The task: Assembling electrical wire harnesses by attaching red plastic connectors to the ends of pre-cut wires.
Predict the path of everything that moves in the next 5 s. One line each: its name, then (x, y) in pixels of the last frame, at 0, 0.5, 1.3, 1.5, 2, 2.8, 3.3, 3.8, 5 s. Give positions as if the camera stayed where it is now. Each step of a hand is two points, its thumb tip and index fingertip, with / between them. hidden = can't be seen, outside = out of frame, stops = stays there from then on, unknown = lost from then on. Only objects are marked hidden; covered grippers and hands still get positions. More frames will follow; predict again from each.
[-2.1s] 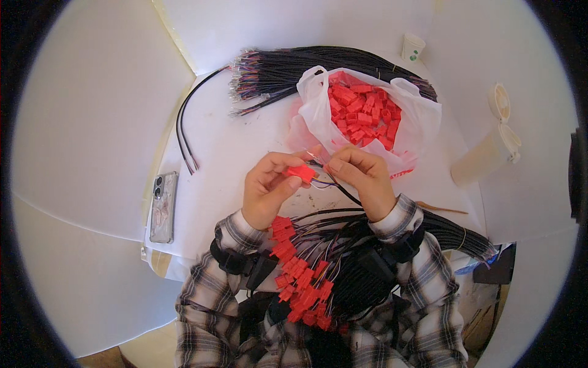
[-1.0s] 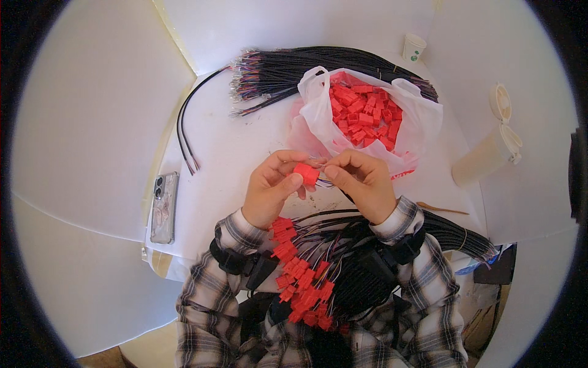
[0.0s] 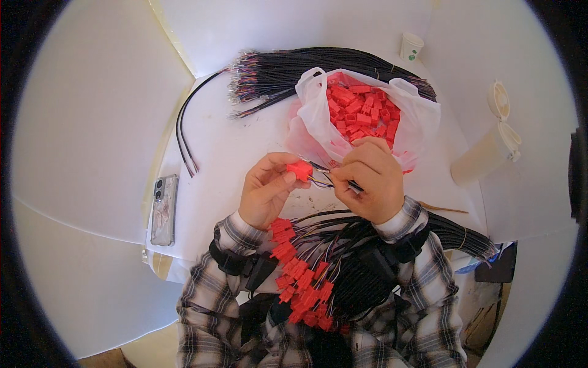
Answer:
left hand: (289, 175)/(295, 158) (293, 179)/(300, 158) (296, 181)/(304, 160) (299, 183)/(305, 164) (299, 184)/(303, 169) (299, 182)/(300, 164) (301, 185)/(298, 163) (300, 183)/(298, 162) (293, 176)/(294, 155)
right hand: (340, 177)/(343, 175) (334, 183)/(338, 178) (336, 181)/(337, 179) (337, 181)/(338, 178) (334, 181)/(338, 177) (336, 181)/(338, 175) (333, 181)/(337, 178) (339, 159)/(342, 158) (336, 167)/(337, 169)

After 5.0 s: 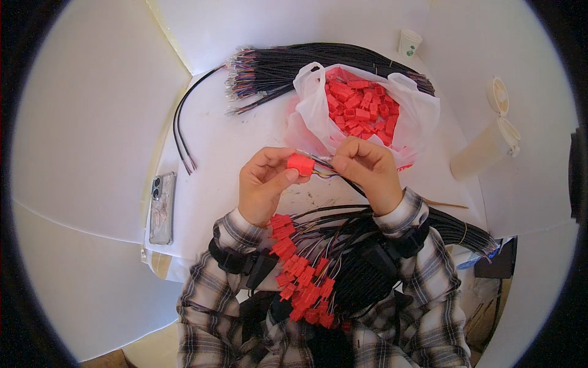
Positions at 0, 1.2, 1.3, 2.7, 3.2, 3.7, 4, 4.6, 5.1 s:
right hand: (336, 162)/(337, 164) (333, 176)/(340, 174) (333, 177)/(340, 174) (332, 175)/(337, 169) (333, 177)/(334, 172) (334, 172)/(337, 165) (337, 173)/(337, 170) (339, 156)/(342, 156) (330, 163)/(336, 166)

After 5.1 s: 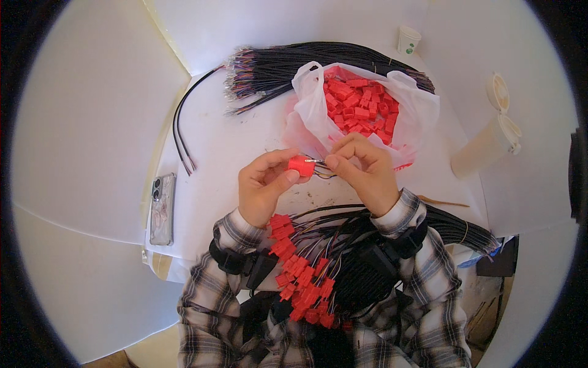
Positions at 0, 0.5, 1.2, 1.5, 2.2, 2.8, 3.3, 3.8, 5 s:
red plastic connector: (301, 166) (297, 161) (304, 165) (304, 166) (302, 165) (305, 168) (293, 162) (283, 210) (281, 209)
black cable with colored wire ends: (349, 177) (349, 175) (354, 177) (354, 178) (354, 177) (349, 176) (345, 176) (335, 209) (342, 204)
left hand: (292, 174)/(294, 149) (284, 163)/(293, 145) (293, 171)/(298, 152) (297, 174)/(298, 153) (294, 170)/(297, 151) (298, 173)/(301, 153) (282, 155)/(285, 152) (233, 136)/(255, 144) (211, 114)/(227, 127)
right hand: (329, 163)/(335, 165) (334, 167)/(345, 164) (332, 169)/(342, 166) (331, 170)/(341, 168) (333, 171)/(337, 168) (331, 175)/(333, 170) (326, 174)/(327, 167) (317, 208)/(318, 203) (342, 178)/(348, 170)

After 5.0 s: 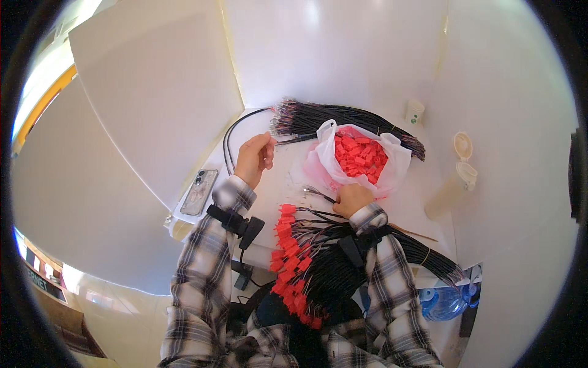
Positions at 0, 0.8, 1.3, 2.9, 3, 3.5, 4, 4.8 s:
red plastic connector: hidden hidden hidden (302, 178) (306, 185) (303, 189) (301, 192) (298, 188)
black cable with colored wire ends: (331, 200) hidden hidden (351, 187) (350, 186) (334, 191) (328, 195) (335, 198)
left hand: (266, 134)/(272, 144) (340, 163)/(343, 162) (338, 180)/(337, 170) (297, 182)/(303, 168) (308, 194)/(312, 178) (313, 195)/(311, 185) (315, 195)/(316, 193) (311, 190)/(313, 191)
right hand: (338, 204)/(344, 201) (344, 191)/(340, 189) (347, 190)/(348, 189) (337, 189)/(342, 185) (334, 186)/(340, 185) (326, 197)/(329, 193) (324, 200)/(325, 195) (332, 189)/(326, 189)

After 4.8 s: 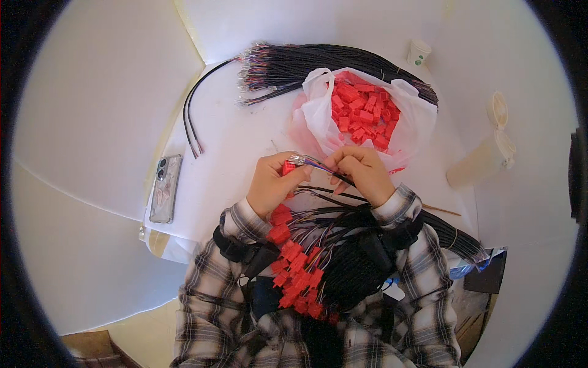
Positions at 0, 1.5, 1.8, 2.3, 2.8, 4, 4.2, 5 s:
red plastic connector: (288, 168) (291, 174) (290, 182) (289, 167) (291, 176) stops
black cable with colored wire ends: (342, 178) (334, 169) (332, 176) (333, 168) (335, 174) stops
left hand: (307, 170)/(310, 169) (311, 177)/(316, 170) (309, 184)/(314, 175) (308, 171)/(315, 167) (311, 177)/(316, 174) stops
right hand: (336, 164)/(327, 165) (327, 177)/(331, 175) (327, 184)/(330, 180) (329, 176)/(328, 172) (331, 177)/(332, 175) (330, 176)/(329, 179) (332, 175)/(329, 178) (328, 180)/(328, 180)

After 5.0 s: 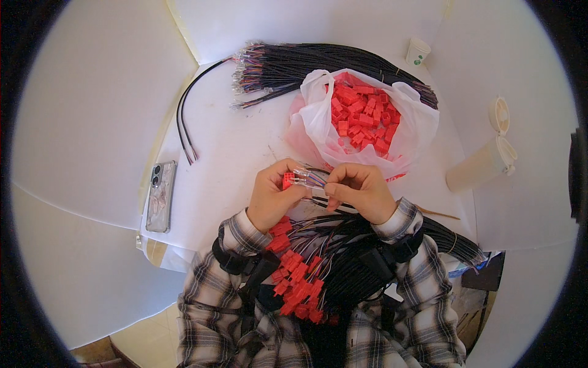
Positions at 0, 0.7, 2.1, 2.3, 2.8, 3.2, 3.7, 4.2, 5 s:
black cable with colored wire ends: (331, 183) (332, 179) (342, 178) (340, 176) (342, 196) (342, 195) (340, 192) (337, 187) (334, 181)
left hand: (307, 187)/(308, 178) (310, 185)/(316, 178) (316, 189)/(318, 177) (306, 178)/(307, 167) stops
right hand: (328, 188)/(328, 188) (329, 183)/(328, 184) (325, 182)/(331, 179) (325, 180)/(330, 177) (327, 177)/(318, 178) (324, 177)/(320, 179) (324, 175)/(320, 174) (318, 191)/(319, 184) (321, 179)/(326, 180)

